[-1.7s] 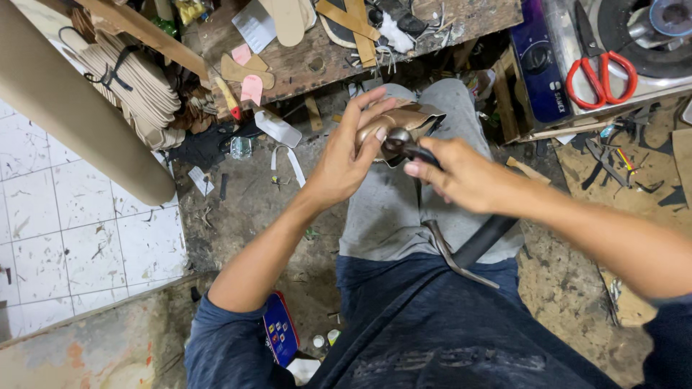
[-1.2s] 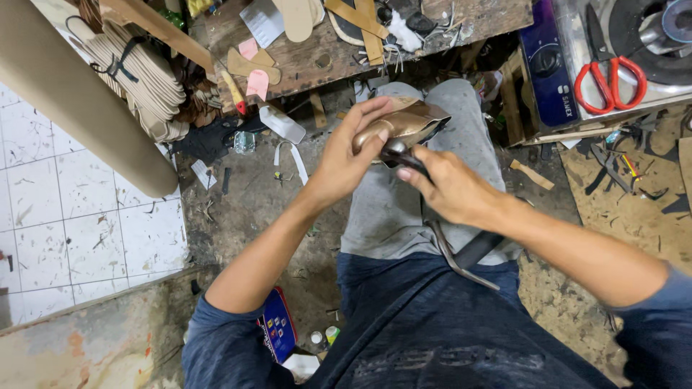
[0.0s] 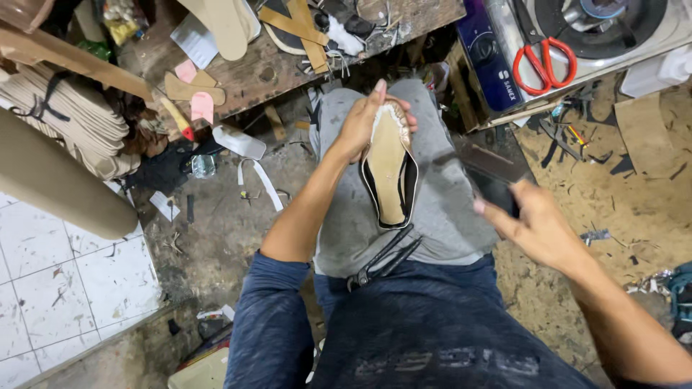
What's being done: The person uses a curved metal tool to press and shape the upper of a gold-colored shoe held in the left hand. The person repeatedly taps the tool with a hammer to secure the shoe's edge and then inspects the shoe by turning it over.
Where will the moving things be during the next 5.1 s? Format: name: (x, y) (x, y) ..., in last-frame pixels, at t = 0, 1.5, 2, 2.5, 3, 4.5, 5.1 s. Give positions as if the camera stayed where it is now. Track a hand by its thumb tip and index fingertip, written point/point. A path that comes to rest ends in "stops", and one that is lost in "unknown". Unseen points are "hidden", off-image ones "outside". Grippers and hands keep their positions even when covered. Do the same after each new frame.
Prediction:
curved metal hammer with black handle: (495, 178) (441, 145) (433, 166) (489, 138) (447, 167) (467, 172) (464, 172)
left hand: (377, 84)/(404, 109) (368, 89)/(402, 109) (367, 88)/(404, 112) (360, 98)/(395, 119) (363, 96)/(397, 118) (363, 96)/(403, 122) (368, 95)/(406, 118)
right hand: (482, 208)/(494, 203) (419, 159)/(423, 150) (425, 176)/(435, 162) (470, 151)/(458, 164) (430, 179)/(431, 190) (427, 173)/(431, 167) (425, 175)/(429, 168)

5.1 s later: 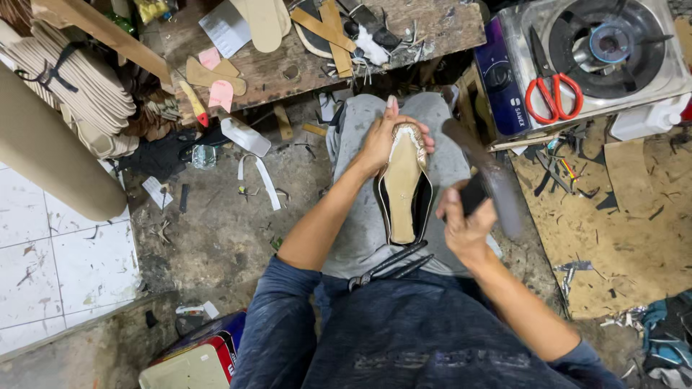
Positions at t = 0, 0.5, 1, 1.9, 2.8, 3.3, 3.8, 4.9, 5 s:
gold shoe on a wooden last: (404, 184) (399, 195) (377, 173) (340, 178) (332, 171) (352, 168) (373, 136) (427, 166) (425, 169)
black metal pincers: (389, 266) (389, 266) (389, 266) (378, 269) (430, 200) (441, 198) (428, 255) stops
curved metal hammer with black handle: (481, 184) (443, 38) (435, 40) stops
left hand: (389, 104)/(422, 130) (397, 162)/(420, 156) (334, 141)/(377, 128) (311, 154)/(358, 145) (312, 151)/(344, 131) (325, 144)/(363, 126) (333, 122)/(382, 102) (426, 167)/(414, 115) (434, 162)/(419, 105)
right hand: (443, 183)/(447, 177) (443, 60)/(457, 48) (431, 118)/(426, 111) (383, 282)/(382, 254) (429, 186)/(416, 190) (434, 185)/(428, 191) (433, 236)/(431, 190) (449, 149)/(442, 147) (446, 150)/(439, 145)

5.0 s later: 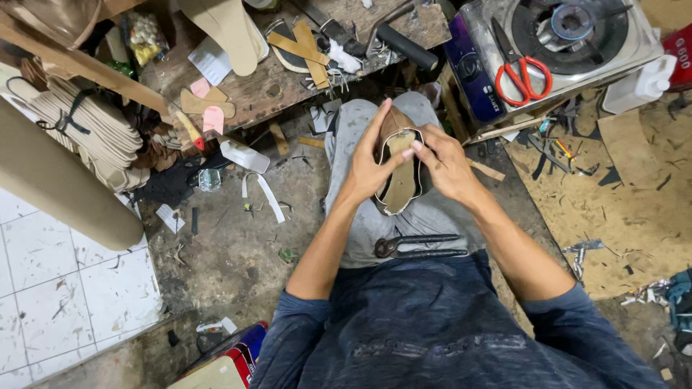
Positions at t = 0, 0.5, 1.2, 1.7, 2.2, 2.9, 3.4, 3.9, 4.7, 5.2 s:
gold shoe on a wooden last: (400, 162) (400, 166) (385, 93) (397, 80) (392, 130) (398, 154) (394, 140) (404, 165) (375, 138) (367, 141)
black metal pincers: (417, 245) (417, 245) (425, 205) (441, 110) (419, 218) (426, 259) stops
left hand: (407, 155)/(386, 104) (408, 152)/(399, 105) (393, 95)/(372, 37) (407, 103)/(400, 50) (390, 103)/(377, 58) (407, 149)/(394, 104) (402, 159)/(367, 105) (408, 184)/(399, 147) (332, 119)/(343, 103) (329, 132)/(328, 110)
right hand: (416, 142)/(412, 139) (424, 153)/(422, 121) (424, 188)/(415, 193) (425, 135)/(424, 129) (409, 235)/(407, 223) (409, 138)/(407, 109) (404, 168)/(413, 132) (417, 179)/(420, 157) (420, 156)/(393, 117) (412, 159)/(383, 120)

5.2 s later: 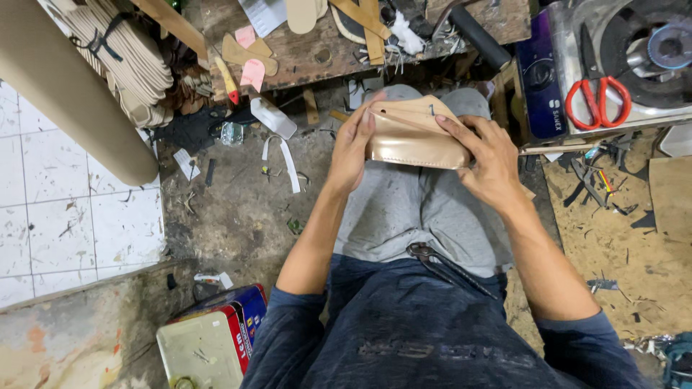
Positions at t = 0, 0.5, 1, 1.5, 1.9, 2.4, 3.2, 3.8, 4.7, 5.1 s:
gold shoe on a wooden last: (417, 134) (422, 119) (427, 120) (432, 121) (434, 117) (435, 121) (437, 116) (431, 111) stops
black metal pincers: (448, 268) (443, 268) (454, 211) (480, 169) (462, 151) (434, 165) (425, 178) (454, 152) (469, 142) (470, 138)
left hand: (379, 116)/(383, 92) (385, 141)/(373, 119) (419, 132)/(428, 99) (417, 133)/(440, 106) (408, 141)/(417, 109) (395, 144)/(405, 122) (415, 132)/(417, 102) (427, 125)/(435, 87) (435, 124)/(444, 89) (441, 118)/(449, 88)
right hand: (460, 164)/(441, 116) (426, 241)/(436, 233) (438, 225)/(438, 213) (450, 168)/(448, 168) (446, 152)/(451, 156) (427, 178)/(431, 171) (447, 180)/(445, 164) (461, 159)/(463, 149) (479, 154)/(480, 140) (486, 161)/(483, 137)

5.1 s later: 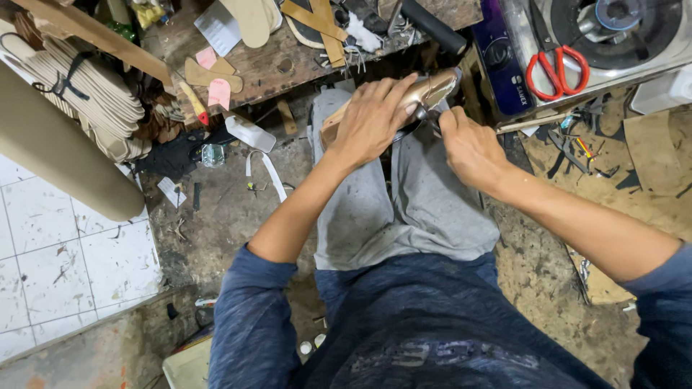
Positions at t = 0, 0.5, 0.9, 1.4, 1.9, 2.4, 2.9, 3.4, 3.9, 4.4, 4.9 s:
gold shoe on a wooden last: (393, 105) (391, 105) (389, 107) (391, 121) (391, 123) (390, 128) (391, 121) (396, 121) (392, 116) (392, 111) (388, 113)
black metal pincers: (438, 125) (438, 125) (441, 126) (432, 254) stops
curved metal hammer with black handle: (428, 23) (428, 23) (428, 23) (428, 23) (420, 15) (453, 16) (457, 115) (450, 139) (422, 132) (401, 142) (391, 148)
left hand: (405, 110)/(408, 79) (411, 108)/(415, 80) (415, 105)/(415, 85) (421, 118)/(416, 101) (422, 118)/(423, 94) (389, 143)/(389, 98) (392, 131)/(392, 103) (393, 132)/(391, 104) (368, 135)/(347, 105) (354, 135)/(343, 108) (352, 134)/(341, 107)
right hand: (457, 145)/(449, 122) (450, 138)/(451, 125) (459, 136)/(457, 127) (440, 209)/(422, 196) (438, 29)/(445, 10) (442, 51)/(454, 34) (440, 137)/(445, 132) (426, 146)/(431, 136) (412, 146)/(416, 138) (389, 165)/(396, 155) (390, 160)/(400, 155)

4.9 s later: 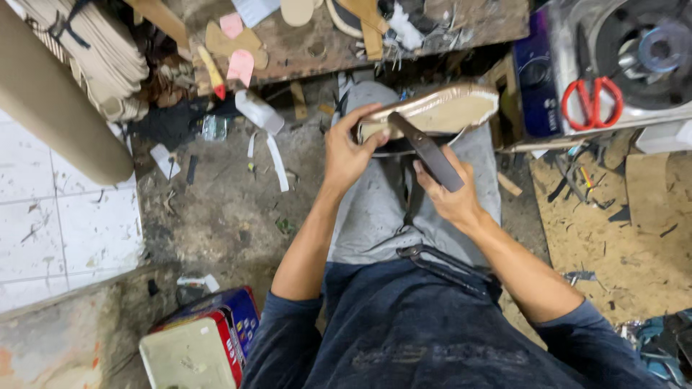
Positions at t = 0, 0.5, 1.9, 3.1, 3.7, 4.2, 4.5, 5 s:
gold shoe on a wooden last: (426, 118) (428, 117) (426, 141) (429, 122) (430, 121) (431, 120) (428, 115) (423, 118)
black metal pincers: (443, 268) (443, 268) (443, 268) (432, 240) (433, 172) (432, 165) (431, 161) (461, 148)
curved metal hammer with black handle: (430, 157) (451, 154) (472, 16) (487, 30) stops
left hand: (384, 134)/(378, 104) (385, 134)/(377, 107) (394, 172)/(379, 148) (408, 131)/(414, 109) (406, 145)/(420, 119) (407, 139)/(425, 117) (423, 130)/(426, 100) (428, 130)/(445, 94)
right hand: (419, 166)/(430, 163) (439, 164)/(446, 164) (473, 37)/(491, 21) (432, 254)/(433, 242) (429, 187)/(428, 170) (421, 171)/(432, 169) (423, 164)/(433, 162) (465, 164)/(472, 148)

